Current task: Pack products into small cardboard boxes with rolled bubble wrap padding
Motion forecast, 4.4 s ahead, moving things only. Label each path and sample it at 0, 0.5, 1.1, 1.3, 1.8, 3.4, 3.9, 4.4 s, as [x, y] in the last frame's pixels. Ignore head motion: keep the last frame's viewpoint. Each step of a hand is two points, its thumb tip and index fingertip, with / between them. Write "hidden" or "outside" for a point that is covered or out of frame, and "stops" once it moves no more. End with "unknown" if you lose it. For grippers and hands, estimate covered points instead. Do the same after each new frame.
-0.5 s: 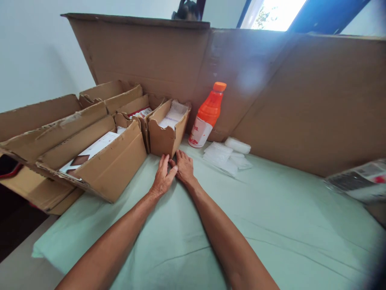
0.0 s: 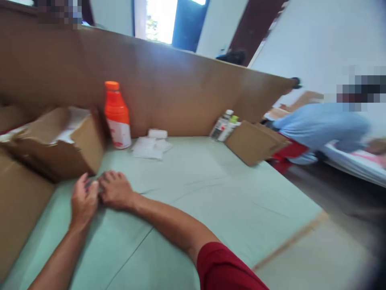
small cardboard box with white product package: [253, 143] [253, 143] [254, 144] [254, 147] [199, 201] hidden hidden [176, 199]
white bubble wrap sheet: [148, 148] [148, 148] [148, 148] [148, 148] [148, 148] [148, 148] [148, 148] [163, 134]
left hand: [97, 180]/[91, 171] [136, 197]/[128, 185] [238, 268]/[229, 230] [221, 247]/[214, 222] [182, 240]/[160, 211] unknown
right hand: [100, 193]/[103, 182] [178, 242]/[171, 232] [265, 139]/[268, 142] [264, 139]/[263, 143] [278, 214]/[273, 207] [152, 150]/[151, 150] [150, 146]/[151, 151] [179, 126]/[176, 130]

